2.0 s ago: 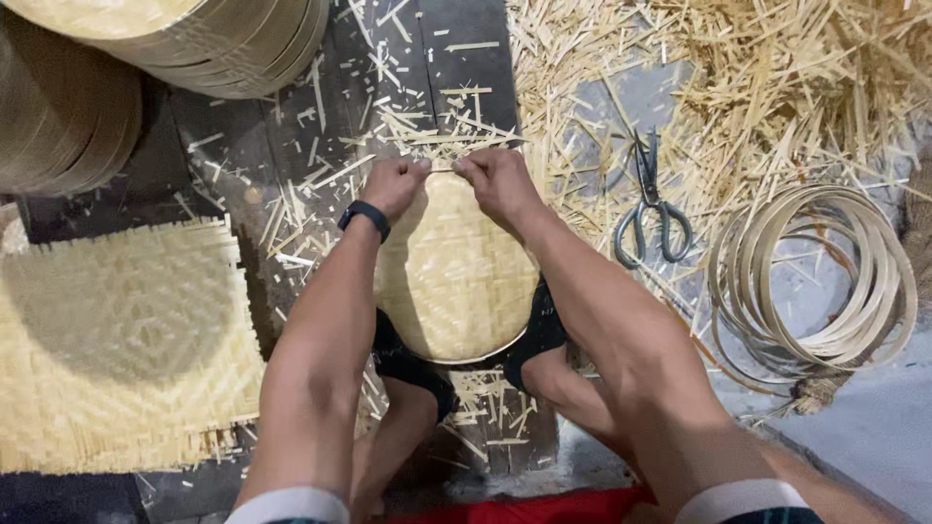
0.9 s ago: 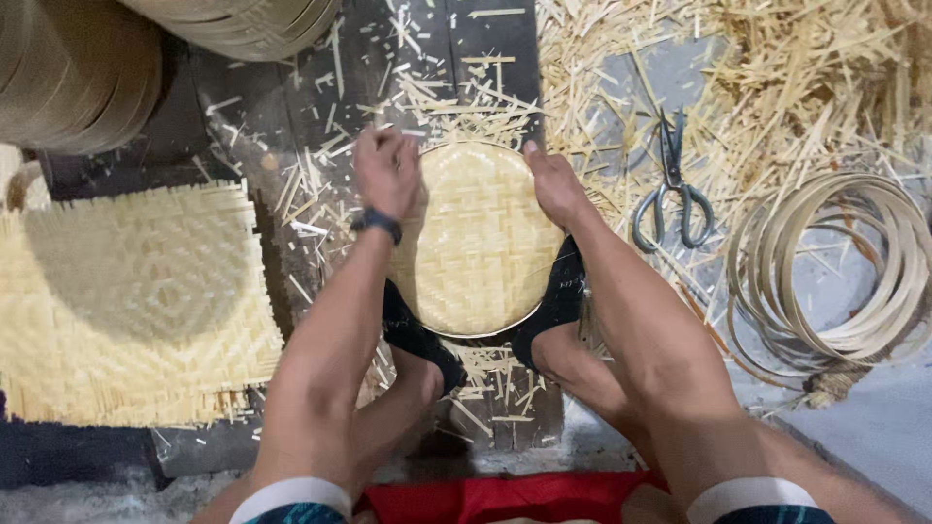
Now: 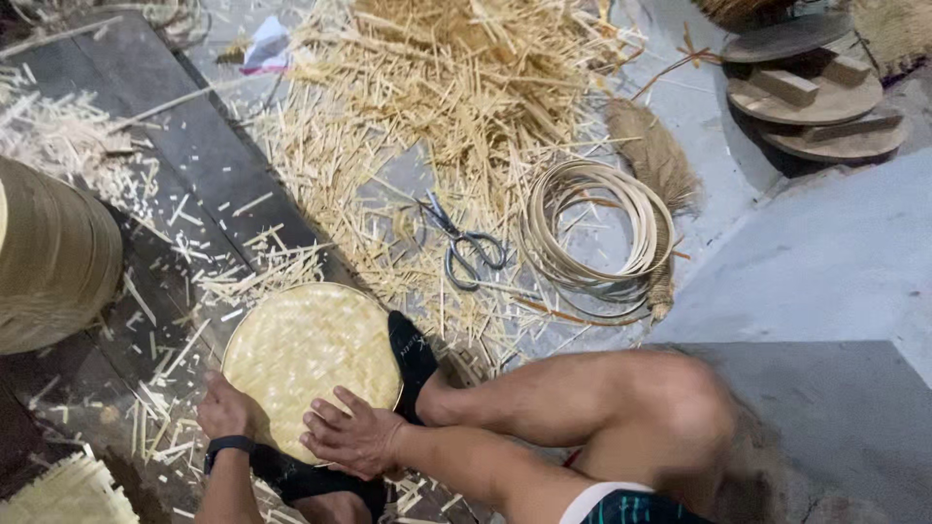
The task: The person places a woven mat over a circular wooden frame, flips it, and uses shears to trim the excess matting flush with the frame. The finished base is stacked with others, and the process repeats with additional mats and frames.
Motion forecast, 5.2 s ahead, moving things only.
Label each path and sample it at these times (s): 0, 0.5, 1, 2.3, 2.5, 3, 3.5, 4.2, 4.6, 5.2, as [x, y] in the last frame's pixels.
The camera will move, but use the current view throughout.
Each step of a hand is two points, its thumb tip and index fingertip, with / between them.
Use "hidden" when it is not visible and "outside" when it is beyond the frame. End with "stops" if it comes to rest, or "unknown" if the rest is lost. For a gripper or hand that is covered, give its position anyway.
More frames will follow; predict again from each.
round wooden frame with woven mat: [312, 370] [323, 389] [310, 377] [336, 365] [343, 364] [327, 347] [329, 347] [333, 353] stops
metal shears: [460, 245] [460, 245] [460, 245] [460, 245] [460, 245] [463, 248] [423, 302] [414, 281] [404, 277] [390, 278]
left hand: [211, 365]/[222, 379] [218, 427]/[194, 436] [240, 416]/[228, 413] [317, 391]/[277, 364] [323, 376]/[278, 359] [395, 349]/[342, 315] [396, 348]/[350, 309] [395, 380]/[372, 323] [385, 405]/[388, 341] [406, 367]/[357, 338]
right hand: [337, 468]/[306, 439] [382, 320]/[388, 306] [368, 287]/[372, 303] [354, 351]/[324, 321] [376, 323]/[370, 310] [468, 282]/[478, 266] [433, 318]/[445, 296] [415, 291]/[426, 270] [414, 292]/[429, 268] [414, 284]/[420, 265]

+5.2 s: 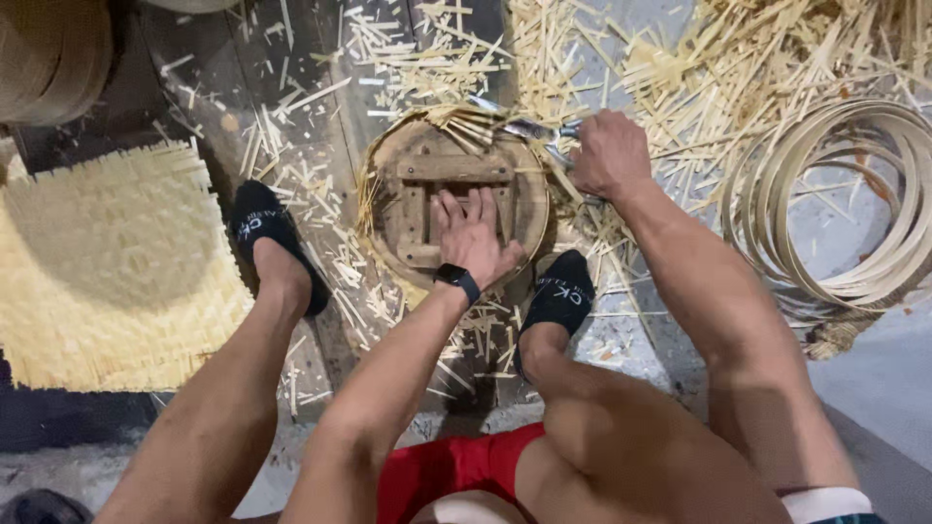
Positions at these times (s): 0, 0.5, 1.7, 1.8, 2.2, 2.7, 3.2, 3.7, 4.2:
metal shears: [550, 137] [556, 150] [564, 177] [547, 159] [527, 143] [538, 155] [546, 157] [558, 172] [567, 158]
left hand: [514, 248]/[482, 188] [486, 282]/[484, 214] [510, 242]/[467, 174] [506, 249]/[468, 176] [493, 267]/[478, 183] [456, 272]/[484, 209] [510, 246]/[458, 192] [507, 253]/[463, 195] [495, 274]/[467, 201]
right hand: [572, 161]/[593, 140] [584, 166]/[601, 160] [569, 197]/[604, 167] [565, 188]/[598, 166] [561, 167]/[588, 150] [564, 174]/[591, 159] [558, 174]/[591, 167] [571, 195]/[601, 183] [587, 165]/[605, 165]

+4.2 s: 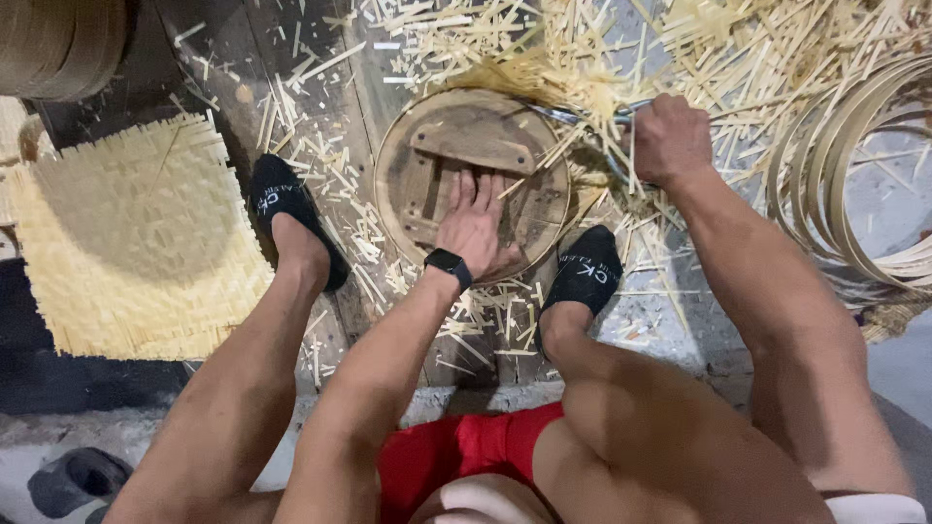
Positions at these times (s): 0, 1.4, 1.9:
round wooden frame with woven mat: [472, 185] [461, 192] [471, 207]
metal shears: [600, 124] [635, 96] [687, 123]
left hand: [520, 248]/[491, 171] [460, 257]/[490, 215] [504, 111]/[497, 108]
right hand: [622, 130]/[643, 130] [631, 123]/[657, 117] [558, 195]/[562, 194]

